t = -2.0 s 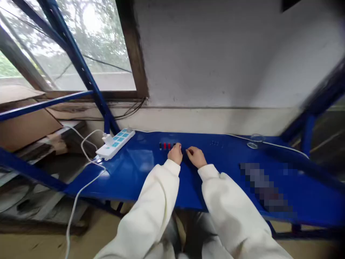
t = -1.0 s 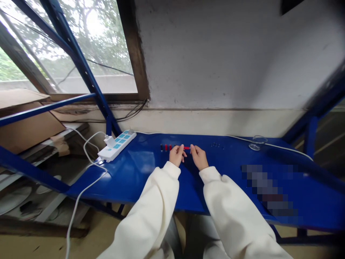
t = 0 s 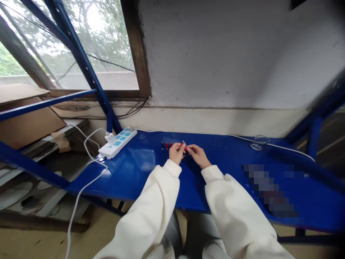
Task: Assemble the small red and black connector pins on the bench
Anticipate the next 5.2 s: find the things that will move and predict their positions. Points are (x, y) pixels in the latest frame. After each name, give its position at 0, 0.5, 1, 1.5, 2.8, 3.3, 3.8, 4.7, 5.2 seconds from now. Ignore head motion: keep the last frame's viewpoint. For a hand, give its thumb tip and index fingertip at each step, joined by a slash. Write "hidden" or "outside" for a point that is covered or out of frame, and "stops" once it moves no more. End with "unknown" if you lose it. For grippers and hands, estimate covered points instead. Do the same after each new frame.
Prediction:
red connector pin: (185, 149) (187, 147) (194, 140) stops
black connector pin: (176, 145) (176, 145) (176, 145) (176, 145) hidden (183, 148) (188, 147) (180, 148) (176, 148)
clear plastic sleeve: (184, 143) hidden hidden hidden (200, 138) stops
left hand: (185, 144)/(183, 147) (186, 145)/(188, 146) (190, 151)/(192, 153) (193, 155)/(194, 159) (180, 149)/(175, 139) (183, 147)/(184, 146) (187, 145)/(187, 145) (181, 142)/(181, 146) (176, 140)/(176, 144)
right hand: (188, 148)/(186, 149) (186, 151)/(186, 152) (192, 142)/(194, 144) (195, 140)/(196, 140) (199, 144)/(201, 142) (191, 148)/(191, 152) (193, 144)/(193, 153) (191, 147)/(189, 144) (192, 146)/(190, 148)

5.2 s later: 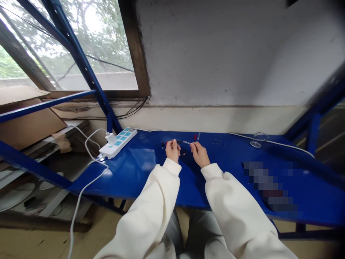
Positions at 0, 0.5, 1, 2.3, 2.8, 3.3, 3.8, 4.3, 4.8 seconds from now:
black connector pin: (176, 147) (184, 146) (186, 149) (195, 140) stops
clear plastic sleeve: (187, 142) (187, 145) hidden hidden hidden (198, 139) stops
left hand: (175, 139)/(176, 143) (183, 141)/(184, 146) unknown
right hand: (192, 145)/(190, 147) (186, 150)/(186, 151) (187, 151)/(188, 152) (196, 142)/(197, 142) (195, 141)/(197, 142) (198, 143)/(199, 143) (198, 141)/(199, 141) (198, 142)/(199, 143) (191, 147)/(190, 150)

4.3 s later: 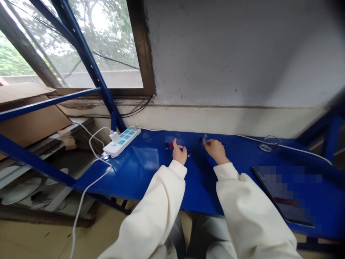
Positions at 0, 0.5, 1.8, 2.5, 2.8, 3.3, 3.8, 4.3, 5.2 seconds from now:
red connector pin: (177, 146) (177, 145) (197, 153) (195, 147) (193, 148) (195, 151) (191, 152) (192, 145) (201, 141)
left hand: (185, 148)/(176, 138) (184, 148)/(179, 141) (194, 147)/(194, 153) (195, 146)/(194, 145) (190, 143)/(190, 144) (195, 147)/(192, 147) (191, 145)/(190, 147) (190, 146)/(188, 144) (193, 152)/(194, 150)
right hand: (204, 144)/(205, 144) (197, 149)/(196, 152) (200, 144)/(198, 152) (202, 144)/(201, 152) (204, 143)/(202, 151) (197, 146)/(196, 147) (193, 151)/(193, 152) (192, 148)/(194, 149) (201, 144)/(202, 145)

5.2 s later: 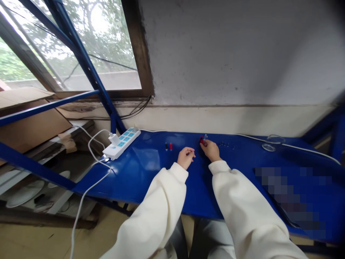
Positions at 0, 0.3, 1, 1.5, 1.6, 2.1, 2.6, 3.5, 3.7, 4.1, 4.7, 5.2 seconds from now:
red connector pin: (171, 147) (171, 147) (171, 146) (171, 146) (173, 146) (190, 151) (192, 148) (190, 149) (189, 150) (190, 151) (201, 146) (202, 144)
left hand: (193, 153)/(194, 152) (194, 153)/(195, 153) (181, 147)/(173, 139) (180, 147)/(171, 141) (181, 147)/(173, 142) (187, 143)/(188, 149) (189, 145)/(189, 146) (188, 144)/(188, 148) (187, 144)/(187, 149) (189, 146)/(189, 149) (192, 151)/(193, 151) (199, 158)/(202, 157)
right hand: (202, 144)/(203, 145) (205, 146)/(205, 144) (204, 146)/(206, 146) (203, 149)/(205, 153) (201, 150)/(203, 154) (195, 147)/(195, 155) (197, 147)/(196, 154) (191, 150)/(192, 150) (191, 151)/(191, 152) (190, 154)/(191, 155) (200, 150)/(202, 151) (202, 147)/(203, 149)

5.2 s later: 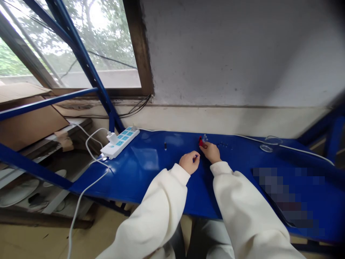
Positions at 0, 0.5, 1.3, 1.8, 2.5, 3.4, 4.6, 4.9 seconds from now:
black connector pin: (165, 146) (165, 146) (167, 146) (167, 145) (190, 145) (189, 146) (186, 144) (192, 145)
left hand: (198, 158)/(201, 157) (197, 156)/(200, 156) (178, 144)/(161, 140) (176, 145)/(166, 143) (189, 146)/(188, 144) (186, 144)/(186, 144) (185, 143)/(185, 141) (190, 145)/(192, 143)
right hand: (201, 147)/(202, 148) (202, 148)/(203, 148) (204, 147)/(206, 149) (207, 149)/(208, 151) (194, 147)/(193, 155) (193, 148)/(194, 151) (195, 149)/(193, 148) (196, 149)/(194, 146)

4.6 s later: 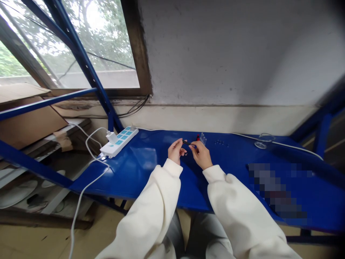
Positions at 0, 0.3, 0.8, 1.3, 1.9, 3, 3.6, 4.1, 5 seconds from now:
black connector pin: (184, 142) (189, 143) (186, 148) (184, 149) (176, 145) (196, 145) (199, 145) (194, 144) (184, 146)
clear plastic sleeve: (193, 146) (192, 146) (190, 147) (189, 149) (187, 149) (205, 145) stops
left hand: (183, 141)/(183, 139) (188, 142)/(189, 141) (186, 142)/(185, 144) (186, 142)/(184, 143) (178, 140)/(177, 143) (201, 146)/(199, 146) (200, 148)/(201, 143) (196, 145)/(196, 144) (186, 145)/(185, 144)
right hand: (192, 147)/(190, 145) (193, 146)/(191, 144) (189, 148)/(188, 147) (190, 150)/(189, 150) (190, 153)/(192, 153) (205, 148)/(206, 149) (205, 149)/(206, 149) (205, 149)/(207, 150) (194, 152)/(196, 152)

